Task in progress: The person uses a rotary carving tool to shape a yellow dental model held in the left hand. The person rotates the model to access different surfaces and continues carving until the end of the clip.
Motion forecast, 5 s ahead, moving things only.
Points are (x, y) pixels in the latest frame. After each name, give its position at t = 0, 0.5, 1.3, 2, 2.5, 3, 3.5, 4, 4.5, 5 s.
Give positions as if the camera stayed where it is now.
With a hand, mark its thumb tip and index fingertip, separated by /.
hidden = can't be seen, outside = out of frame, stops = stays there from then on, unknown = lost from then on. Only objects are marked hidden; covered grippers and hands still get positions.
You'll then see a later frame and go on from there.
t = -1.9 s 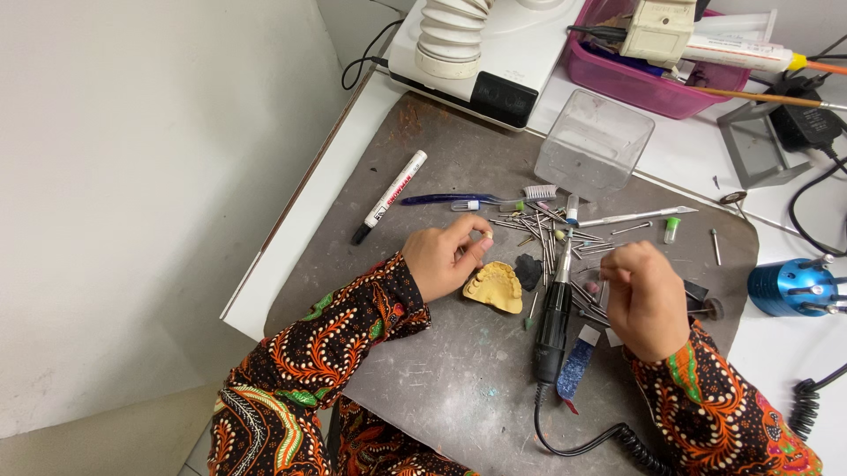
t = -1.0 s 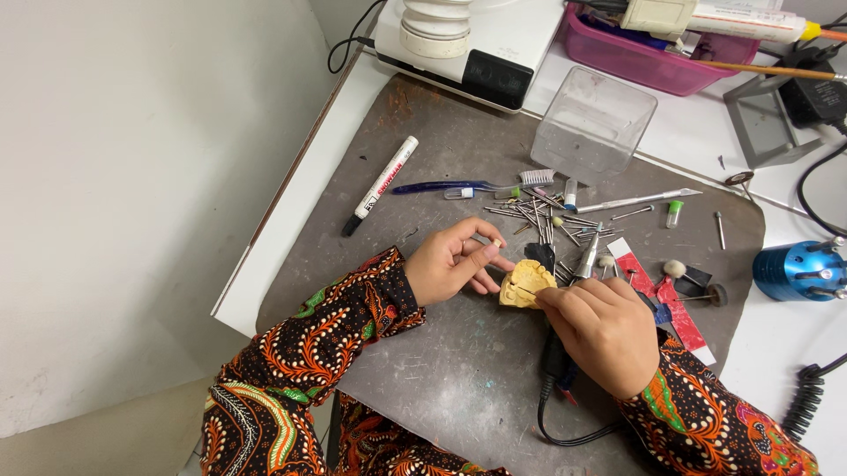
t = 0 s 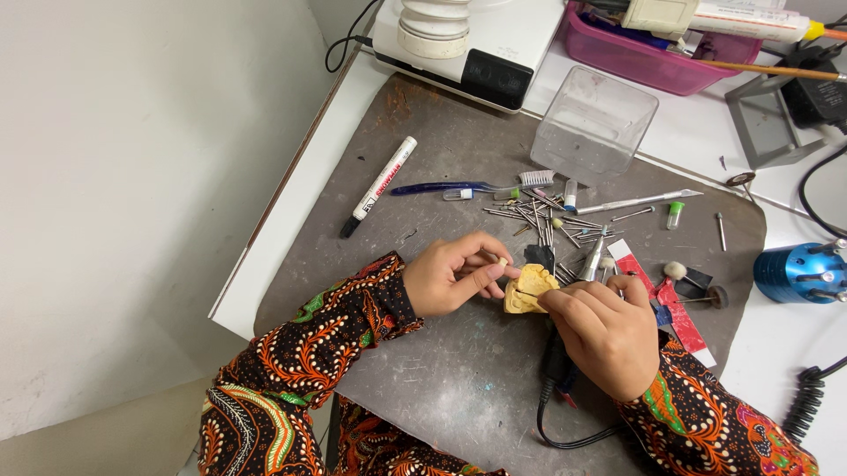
yellow dental model: (531, 290) (530, 295) (541, 314) stops
small white tooth crown: (503, 262) (507, 274) (515, 288) (507, 269) (510, 269) (515, 269) (516, 266) (512, 267) stops
thin metal bur: (529, 295) (563, 292) hidden hidden hidden hidden hidden hidden hidden hidden
cream dispensing gun with orange tip: (664, 15) (664, 15) (664, 15) (664, 15) (709, 15) outside (538, 18) (583, 50) (536, 126) (461, 59)
left hand: (497, 271)/(506, 260) (503, 281)/(509, 271) (514, 296)/(515, 281) (508, 279)/(503, 266) (511, 280)/(507, 265) (514, 278)/(511, 263) (516, 278)/(512, 263) (512, 277)/(509, 264) stops
right hand: (551, 306)/(546, 298) (568, 297)/(565, 290) (620, 267)/(613, 253) (711, 69)/(733, 30) (784, 60)/(781, 45) (777, 35)/(779, 14) (591, 61)/(598, 42) (660, 87)/(654, 71) (606, 130)/(604, 104) (508, 43)/(502, 22)

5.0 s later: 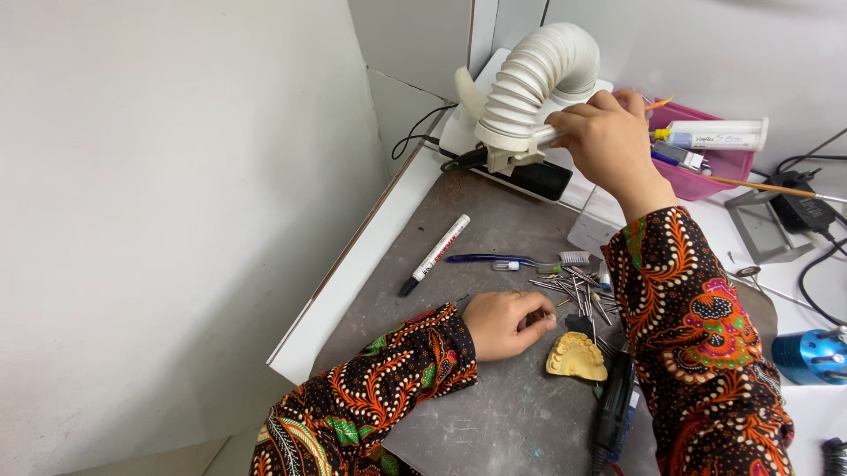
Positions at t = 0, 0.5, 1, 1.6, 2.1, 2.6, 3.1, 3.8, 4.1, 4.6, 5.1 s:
cream dispensing gun with orange tip: (519, 145) (546, 124) (558, 134) stops
pink plastic tray of supplies: (688, 152) (688, 152) (688, 152) (688, 152) (693, 166) (753, 205) outside (697, 292) (687, 298) (672, 296) (674, 294)
small clear box with white cap and dark contents: hidden hidden hidden hidden (692, 175) (743, 216) (790, 269) (645, 329) (641, 334) (633, 331) (634, 330)
small translucent hinged container: (640, 115) (640, 115) (640, 115) (640, 115) (644, 138) (693, 169) (742, 180) (585, 311) (582, 313) (573, 306) (578, 304)
left hand: (552, 326)/(547, 316) (548, 325)/(544, 314) (552, 325)/(546, 316) (554, 332)/(549, 322) (557, 335)/(553, 324) (558, 337)/(554, 325) (520, 312)/(539, 318) (550, 344)/(541, 276) (547, 353)/(544, 282) (528, 332)/(530, 279) (527, 325)/(531, 283)
right hand: (556, 138)/(553, 123) (577, 128)/(580, 106) (646, 159)/(652, 142) (702, 193)/(715, 195) (708, 202)/(723, 203) (774, 252)/(777, 253) (822, 336)/(826, 336) (674, 378)/(673, 378) (664, 383)/(667, 385) (659, 386)/(654, 378) (649, 382)/(664, 370)

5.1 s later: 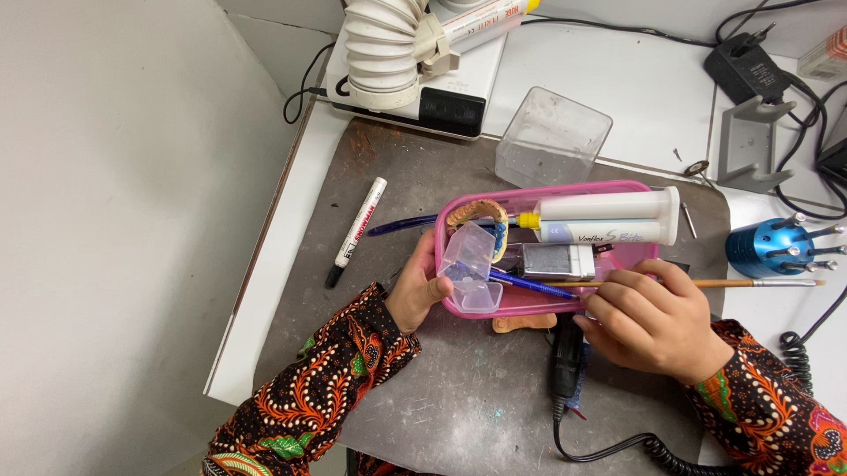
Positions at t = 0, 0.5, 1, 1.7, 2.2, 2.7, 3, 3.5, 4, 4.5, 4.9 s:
small clear box with white cap and dark contents: (557, 260) (558, 264) (614, 262) (673, 255) (627, 277) (574, 374) (580, 375) (588, 381) (586, 341) (594, 270) (580, 267)
small translucent hinged container: (471, 266) (475, 269) (476, 269) (478, 277) (481, 284) (481, 287) (482, 288) (482, 288) (484, 284) (477, 272) (476, 273)
left hand: (442, 285)/(456, 226) (448, 290)/(460, 226) (451, 290)/(462, 228) (454, 300)/(463, 228) (460, 309)/(466, 235) (460, 309)/(465, 236) (463, 310)/(465, 238) (459, 311)/(464, 238) (462, 306)/(462, 240) (453, 284)/(457, 224) (451, 282)/(457, 230)
right hand: (578, 310)/(589, 298) (589, 286)/(592, 246) (628, 291)/(669, 257) (681, 285)/(744, 246) (653, 306)/(688, 256) (618, 396)/(585, 351) (626, 400)/(596, 353) (629, 410)/(608, 361) (621, 373)/(607, 321) (622, 309)/(618, 274) (598, 293)/(602, 256)

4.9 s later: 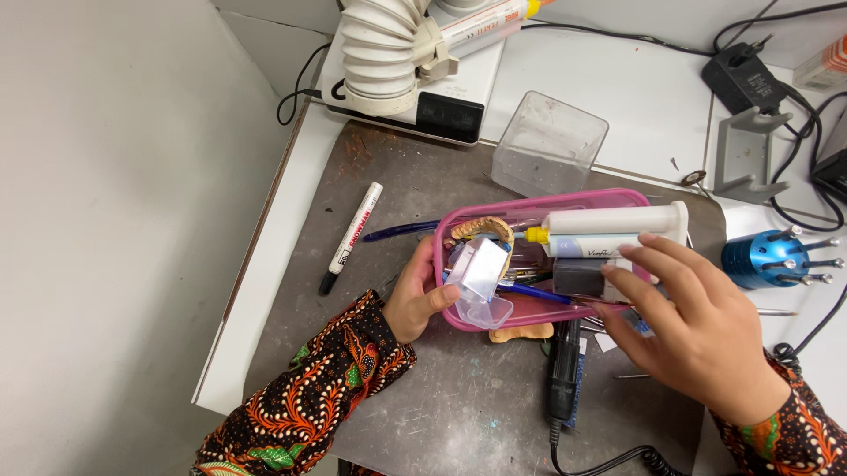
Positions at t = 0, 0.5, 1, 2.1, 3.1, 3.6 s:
small clear box with white cap and dark contents: (589, 278) (618, 278) (629, 281) (635, 275) stops
small translucent hinged container: (480, 278) (473, 295) (478, 272) (493, 247) (494, 249) (491, 254)
left hand: (455, 288)/(460, 232) (458, 302)/(462, 245) (468, 304)/(467, 247) stops
right hand: (606, 302)/(612, 267) (483, 345)/(451, 272) (501, 321)/(462, 283) (501, 300)/(499, 278) (513, 290)/(505, 273) (507, 292)/(505, 281)

